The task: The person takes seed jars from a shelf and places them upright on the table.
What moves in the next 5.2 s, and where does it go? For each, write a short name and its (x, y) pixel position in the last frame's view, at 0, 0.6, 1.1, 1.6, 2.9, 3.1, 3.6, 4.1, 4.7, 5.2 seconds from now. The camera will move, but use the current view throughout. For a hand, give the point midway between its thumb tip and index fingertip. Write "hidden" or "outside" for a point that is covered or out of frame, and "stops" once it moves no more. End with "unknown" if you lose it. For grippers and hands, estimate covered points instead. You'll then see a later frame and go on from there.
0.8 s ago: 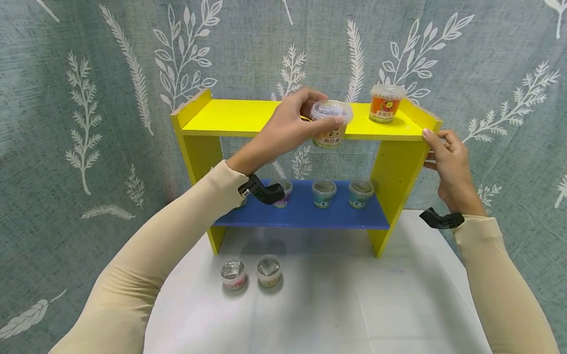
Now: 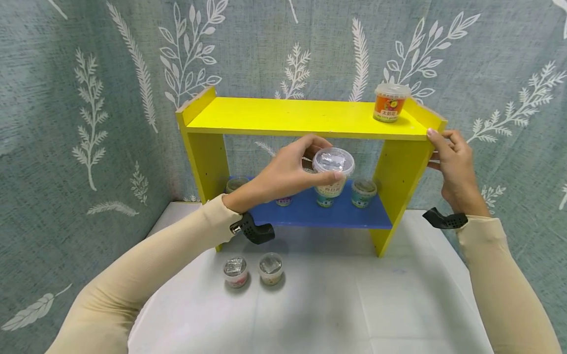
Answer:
seed jar with pale orange label: (332, 171) (325, 197) (322, 213) (319, 227) (305, 257) (304, 258) (303, 262) (304, 264) (307, 264) (310, 268)
left hand: (327, 163) (318, 190) (315, 208) (311, 225) (300, 255) (299, 257) (298, 261) (299, 262) (302, 264) (305, 268)

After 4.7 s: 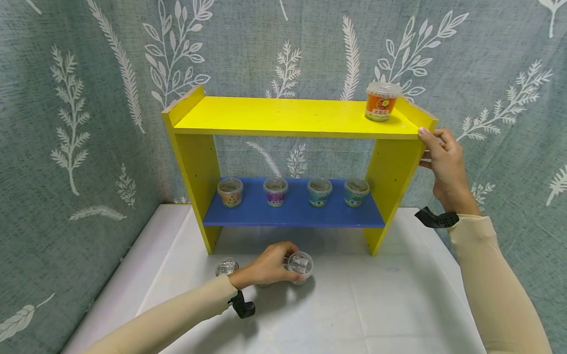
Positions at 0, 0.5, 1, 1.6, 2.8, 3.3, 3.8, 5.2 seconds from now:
left hand: (295, 265) (298, 269) (297, 269) (300, 252) (320, 195) (334, 179) (349, 152) (366, 92)

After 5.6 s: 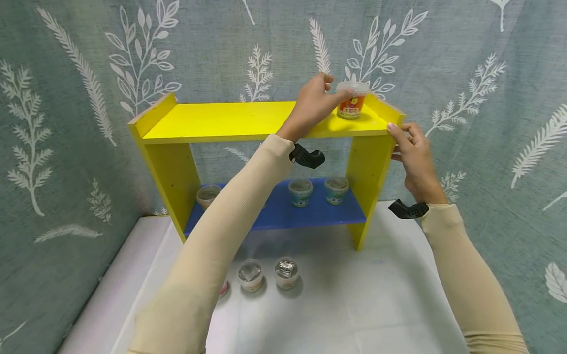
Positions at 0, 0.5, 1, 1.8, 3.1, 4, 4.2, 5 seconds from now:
seed jar with red-orange label: (352, 100) (351, 101) (352, 100) (351, 103) (362, 129) (345, 176) (340, 180) (335, 205)
left hand: (336, 87) (343, 88) (344, 91) (347, 92) (355, 119) (339, 166) (333, 172) (330, 199)

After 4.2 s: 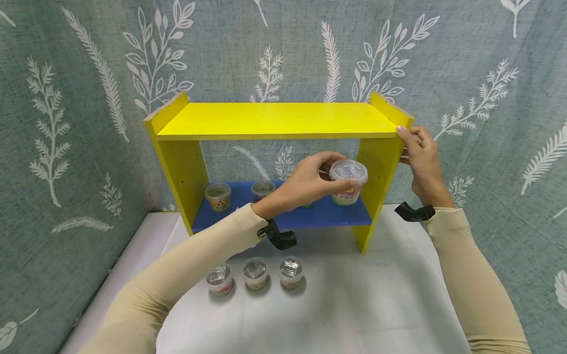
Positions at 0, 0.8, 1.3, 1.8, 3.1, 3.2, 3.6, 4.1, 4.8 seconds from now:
seed jar with red-orange label: (348, 181) (343, 205) (341, 213) (339, 224) (330, 239) (330, 240) (331, 250) (331, 259) (332, 269)
left hand: (342, 172) (338, 199) (334, 208) (333, 219) (325, 235) (325, 236) (326, 246) (326, 256) (327, 267)

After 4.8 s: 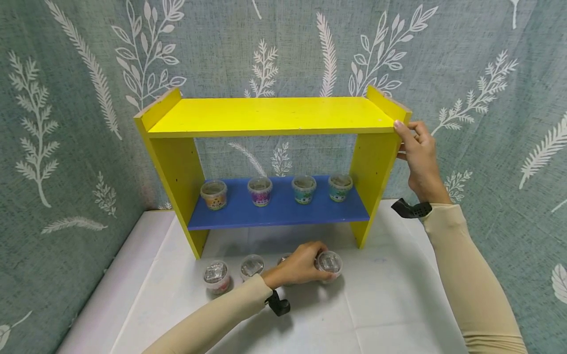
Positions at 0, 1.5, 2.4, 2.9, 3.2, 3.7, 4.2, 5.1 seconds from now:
left hand: (324, 264) (318, 248) (269, 219) (243, 199) (223, 187) (212, 181) (210, 183) (209, 188)

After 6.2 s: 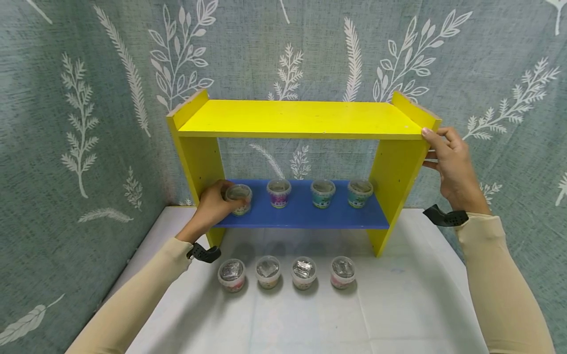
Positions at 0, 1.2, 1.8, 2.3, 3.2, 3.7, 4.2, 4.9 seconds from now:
seed jar with tan-orange patterned label: (238, 200) (240, 216) (242, 228) (242, 237) (244, 254) (245, 264) (246, 272) (248, 282)
left hand: (235, 192) (237, 207) (239, 218) (239, 227) (241, 245) (243, 256) (244, 264) (246, 275)

